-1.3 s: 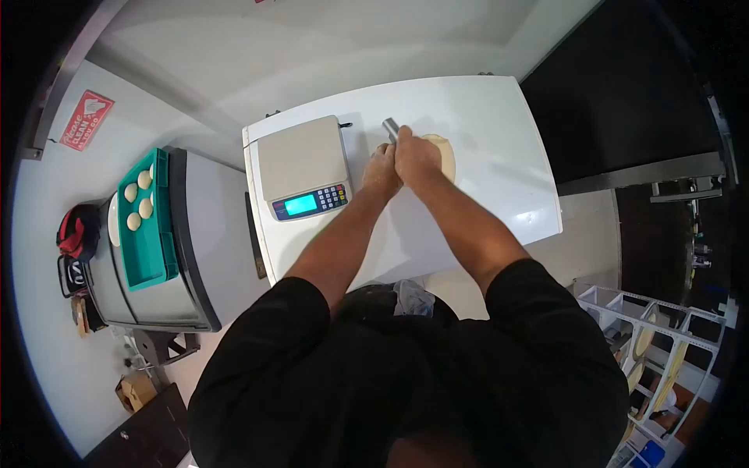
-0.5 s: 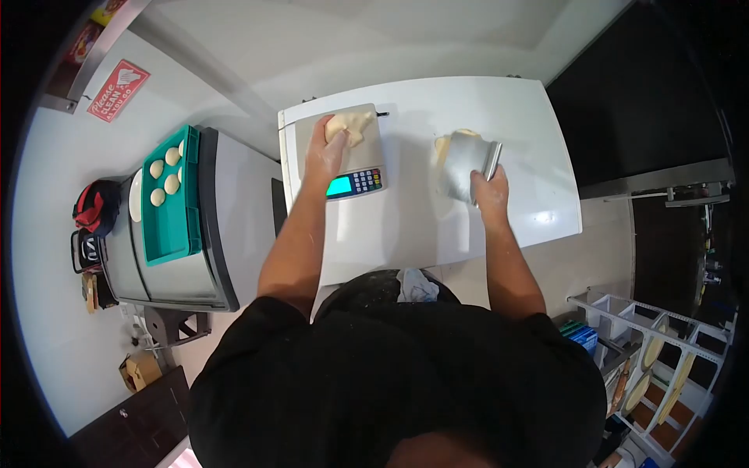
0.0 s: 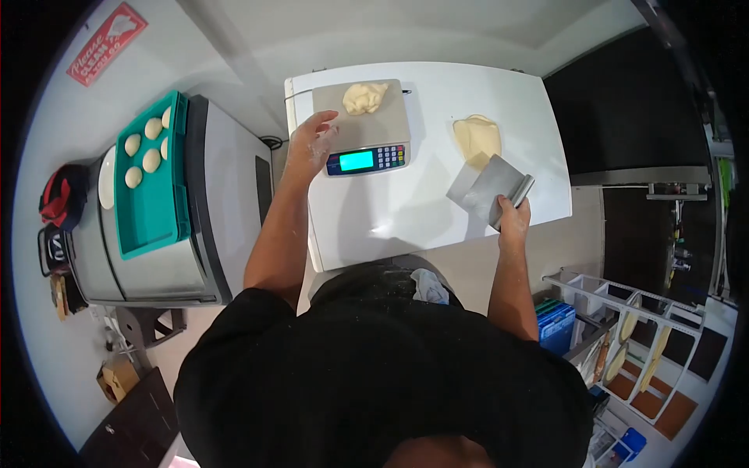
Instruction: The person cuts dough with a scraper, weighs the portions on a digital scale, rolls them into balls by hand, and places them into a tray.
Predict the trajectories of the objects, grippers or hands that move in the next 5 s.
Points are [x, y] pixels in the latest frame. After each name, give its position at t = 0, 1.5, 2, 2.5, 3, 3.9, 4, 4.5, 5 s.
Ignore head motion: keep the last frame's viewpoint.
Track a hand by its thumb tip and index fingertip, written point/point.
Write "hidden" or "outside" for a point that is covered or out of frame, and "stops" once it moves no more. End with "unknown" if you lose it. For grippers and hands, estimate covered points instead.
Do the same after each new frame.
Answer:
metal dough scraper: [495, 191] [515, 157] [485, 149] [348, 112] [422, 129] [436, 132] [403, 109] [320, 83] [483, 171]
left hand: [334, 129]/[331, 113] [448, 118]/[447, 112] [372, 144]/[368, 125] [355, 152]/[338, 131] [343, 104]/[341, 103] [347, 146]/[348, 137] [320, 140]/[321, 130] [342, 113]/[341, 103] [367, 98]/[363, 96]
right hand: [500, 195]/[507, 189] [522, 161]/[524, 156] [489, 154]/[496, 142] [380, 109]/[370, 99] [439, 124]/[441, 113] [449, 134]/[451, 122] [419, 114]/[422, 102] [351, 101]/[355, 88] [487, 180]/[490, 171]

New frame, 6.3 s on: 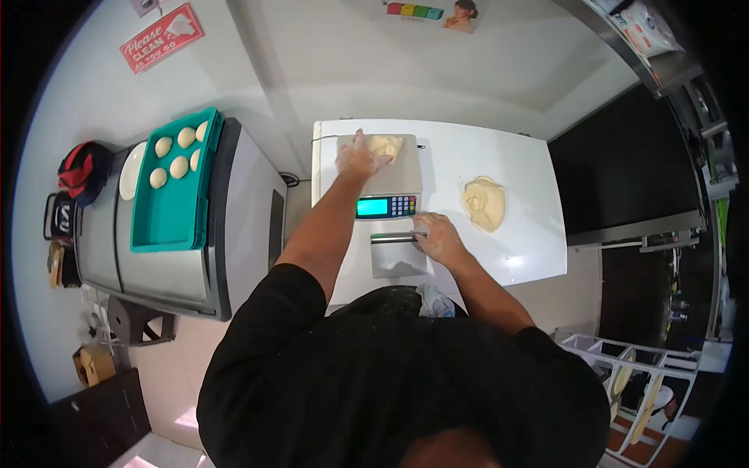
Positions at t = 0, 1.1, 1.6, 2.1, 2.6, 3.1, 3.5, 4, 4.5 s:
dough portion: [384, 149] [434, 183] [442, 192] [446, 212] [442, 186] [427, 192] [416, 176] [428, 192] [408, 160]
left hand: [384, 155]/[366, 137] [440, 151]/[424, 163] [440, 159]/[423, 170] [459, 160]/[438, 156] [441, 150]/[424, 157] [395, 142]/[395, 160] [408, 160]/[384, 151] [412, 138]/[417, 168] [396, 147]/[394, 159]
right hand: [419, 238]/[419, 220] [468, 172]/[441, 175] [455, 170]/[439, 173] [450, 157]/[428, 161] [460, 148]/[431, 140] [467, 148]/[443, 112] [421, 152]/[400, 153] [482, 140]/[447, 99] [424, 144]/[400, 140]

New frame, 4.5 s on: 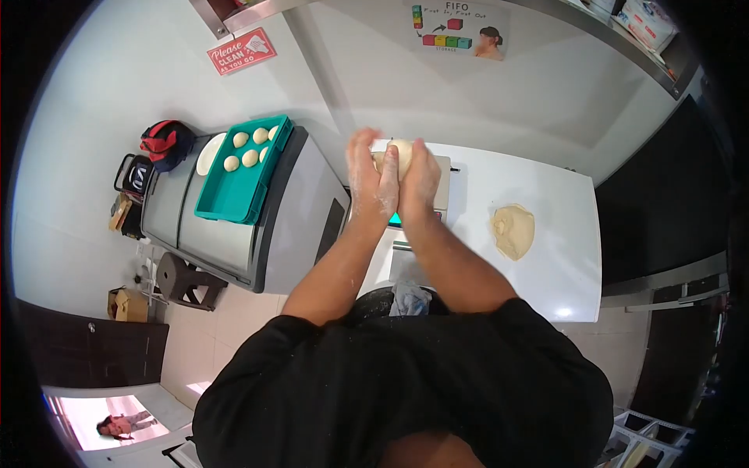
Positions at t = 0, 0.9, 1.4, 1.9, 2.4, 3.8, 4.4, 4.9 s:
dough portion: [398, 158] [376, 168] [394, 170] [403, 148] [420, 158] [316, 140] [343, 166] [309, 130]
left hand: [380, 143]/[388, 157] [332, 134]/[366, 142] [376, 118]/[396, 145] [364, 120]/[380, 128] [407, 117]/[415, 130] [304, 163]/[315, 131] [329, 158]/[341, 147] [305, 181]/[316, 133]
right hand: [418, 147]/[401, 145] [407, 155]/[403, 144] [430, 125]/[400, 112] [418, 134]/[427, 128] [431, 124]/[410, 108] [352, 129]/[319, 119] [380, 127]/[358, 114] [369, 108]/[322, 91]

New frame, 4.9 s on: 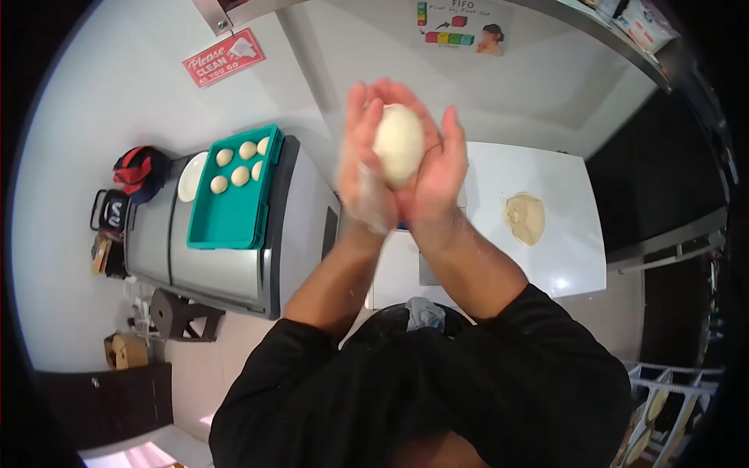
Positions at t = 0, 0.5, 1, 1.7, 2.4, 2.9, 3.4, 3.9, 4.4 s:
dough portion: [397, 144] [385, 204] [342, 179] [182, 217] [172, 203] [216, 193] [199, 182] [213, 195] [249, 198]
left hand: [414, 208]/[411, 148] [395, 218]/[377, 184] [313, 181]/[322, 174] [159, 219]/[173, 197] [149, 204]/[157, 176] [185, 189]/[200, 181] [173, 185]/[187, 168] [190, 196]/[204, 180] [236, 190]/[244, 197]
right hand: [460, 122]/[394, 97] [434, 147]/[381, 132] [356, 162]/[318, 152] [181, 174]/[175, 179] [174, 171]/[170, 173] [228, 153]/[229, 158] [198, 155]/[195, 154] [209, 155]/[207, 157] [289, 164]/[286, 173]

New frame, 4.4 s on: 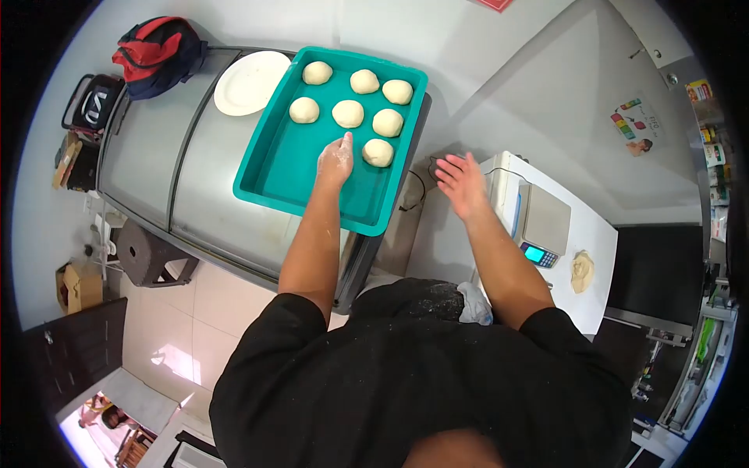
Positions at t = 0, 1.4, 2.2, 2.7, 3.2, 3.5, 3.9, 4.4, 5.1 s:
metal dough scraper: [547, 284] [592, 295] [616, 292] [583, 268] [580, 266] [579, 305] [563, 304] [594, 300] [601, 301]
large dough mass: [582, 271] [582, 271] [599, 279] stops
dough portion: hidden hidden hidden [571, 275] [582, 268] [564, 218] [562, 224] stops
left hand: [351, 135]/[350, 146] [585, 277]/[583, 273] [598, 268]/[594, 259] [569, 279]/[576, 263] [579, 271]/[586, 258] [566, 232]/[573, 223] [566, 288]/[563, 284] [604, 264]/[603, 257] [621, 293]/[619, 289]
right hand: [468, 152]/[447, 155] [597, 305]/[599, 302] [616, 301]/[620, 299] [590, 284]/[592, 276] [590, 276]/[594, 268] [583, 312]/[585, 311] [569, 312]/[570, 305] [596, 309]/[597, 301] [606, 310]/[606, 297]

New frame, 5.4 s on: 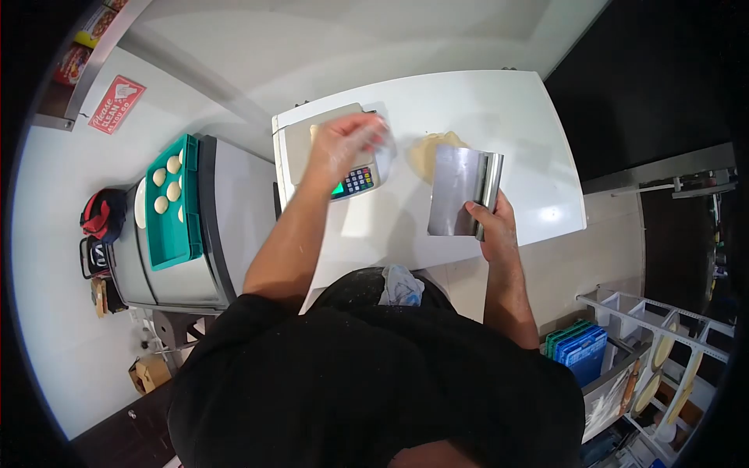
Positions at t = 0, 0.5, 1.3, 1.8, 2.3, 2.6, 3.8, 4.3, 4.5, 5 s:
metal dough scraper: [465, 192] [482, 183] [429, 165] [437, 148] [455, 177] [467, 187] [411, 150] [443, 188] [454, 193] [453, 173]
left hand: [372, 121]/[379, 122] [318, 149]/[308, 134] [404, 204]/[402, 189] [417, 186]/[409, 169] [302, 129]/[299, 113] [300, 137]/[302, 126] [395, 173]/[394, 164] [305, 140]/[295, 124] [303, 147]/[300, 134] [325, 169]/[327, 162]
right hand: [471, 203]/[470, 182] [487, 195]/[487, 183] [452, 175]/[449, 162] [444, 154]/[447, 140] [458, 187]/[462, 174] [468, 196]/[472, 185] [423, 152]/[427, 137] [453, 197]/[456, 184] [462, 202]/[466, 189] [474, 185]/[474, 166]

